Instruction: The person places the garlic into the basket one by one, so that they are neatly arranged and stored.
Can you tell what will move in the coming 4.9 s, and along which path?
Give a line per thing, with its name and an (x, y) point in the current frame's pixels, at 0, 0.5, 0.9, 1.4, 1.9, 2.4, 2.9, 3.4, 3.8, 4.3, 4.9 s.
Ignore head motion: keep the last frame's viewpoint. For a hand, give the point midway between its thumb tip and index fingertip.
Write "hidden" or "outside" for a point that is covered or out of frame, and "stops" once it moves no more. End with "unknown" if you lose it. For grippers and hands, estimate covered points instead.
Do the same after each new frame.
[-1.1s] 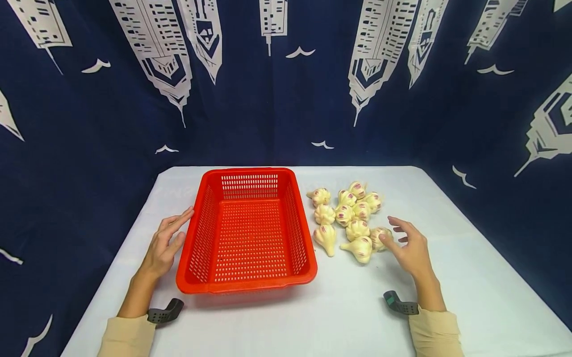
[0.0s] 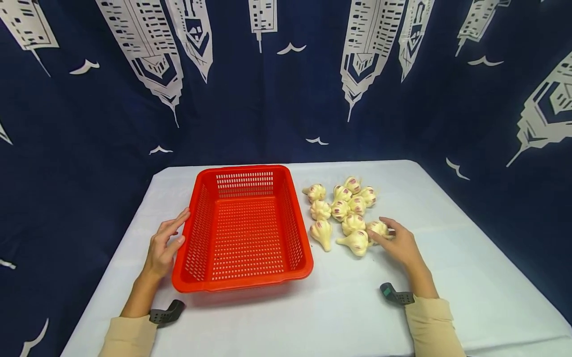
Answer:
garlic bulb: (377, 231) (379, 231) (385, 224) (389, 216) (383, 211) (364, 203) (347, 198) (324, 188) (308, 183) (292, 178) (273, 172)
right hand: (381, 225) (383, 225) (390, 222) (397, 217) (388, 210) (370, 203) (353, 200) (329, 190) (313, 184) (297, 181) (277, 175)

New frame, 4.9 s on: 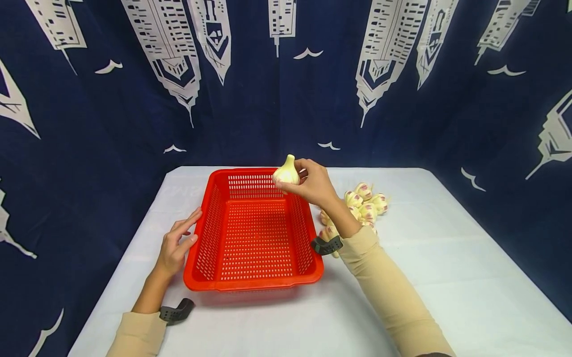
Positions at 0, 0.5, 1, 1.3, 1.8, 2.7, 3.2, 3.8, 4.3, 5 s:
garlic bulb: (286, 175) (268, 173) (253, 176) (247, 179) (239, 180) (232, 194) stops
right hand: (290, 178) (272, 176) (257, 179) (251, 181) (243, 182) (237, 195) (235, 197) (238, 197) (234, 196) (242, 188)

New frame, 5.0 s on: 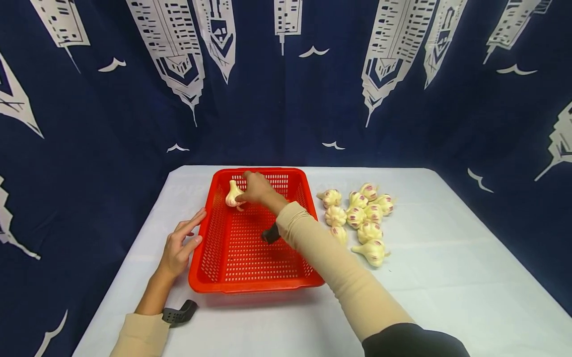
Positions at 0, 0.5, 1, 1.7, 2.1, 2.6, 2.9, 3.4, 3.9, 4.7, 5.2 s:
right hand: (246, 188) (248, 179) (263, 174) (289, 187) (307, 190) (326, 198) (336, 205) (346, 222) (342, 233) stops

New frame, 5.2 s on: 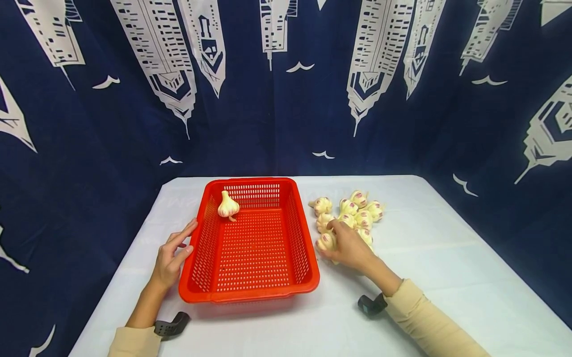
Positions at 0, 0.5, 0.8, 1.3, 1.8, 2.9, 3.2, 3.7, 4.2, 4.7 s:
garlic bulb: (326, 242) (329, 226) (325, 223) (320, 215) (310, 210) (287, 210) (285, 210) (282, 206) (266, 195) (250, 188)
right hand: (330, 240) (332, 227) (328, 223) (322, 214) (311, 210) (291, 209) (289, 211) (285, 206) (269, 193) (254, 187)

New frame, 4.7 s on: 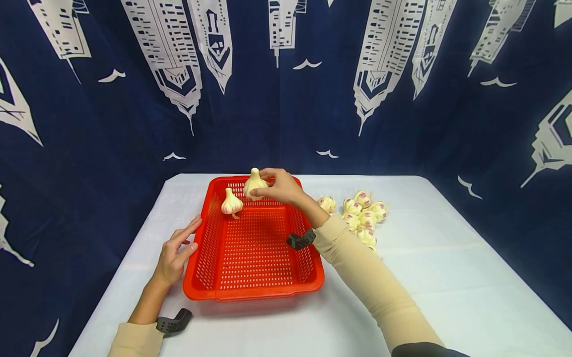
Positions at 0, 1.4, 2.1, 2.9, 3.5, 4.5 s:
garlic bulb: (256, 186) (254, 206) stops
right hand: (259, 185) (260, 204) (259, 205) (261, 203) (261, 198) (274, 181)

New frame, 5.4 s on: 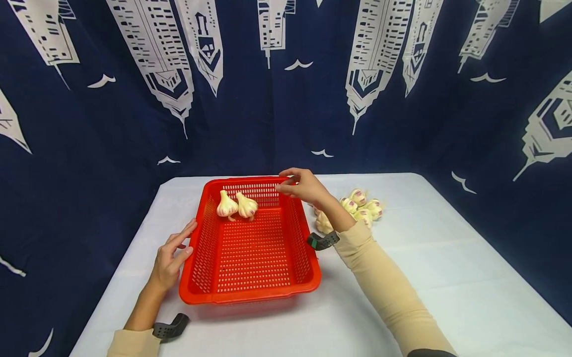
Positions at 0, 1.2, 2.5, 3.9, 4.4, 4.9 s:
garlic bulb: (324, 223) (324, 223) (324, 223) (320, 226) (320, 219) (320, 206)
right hand: (284, 183) (315, 191) (329, 209) (321, 223) (322, 220) (320, 203)

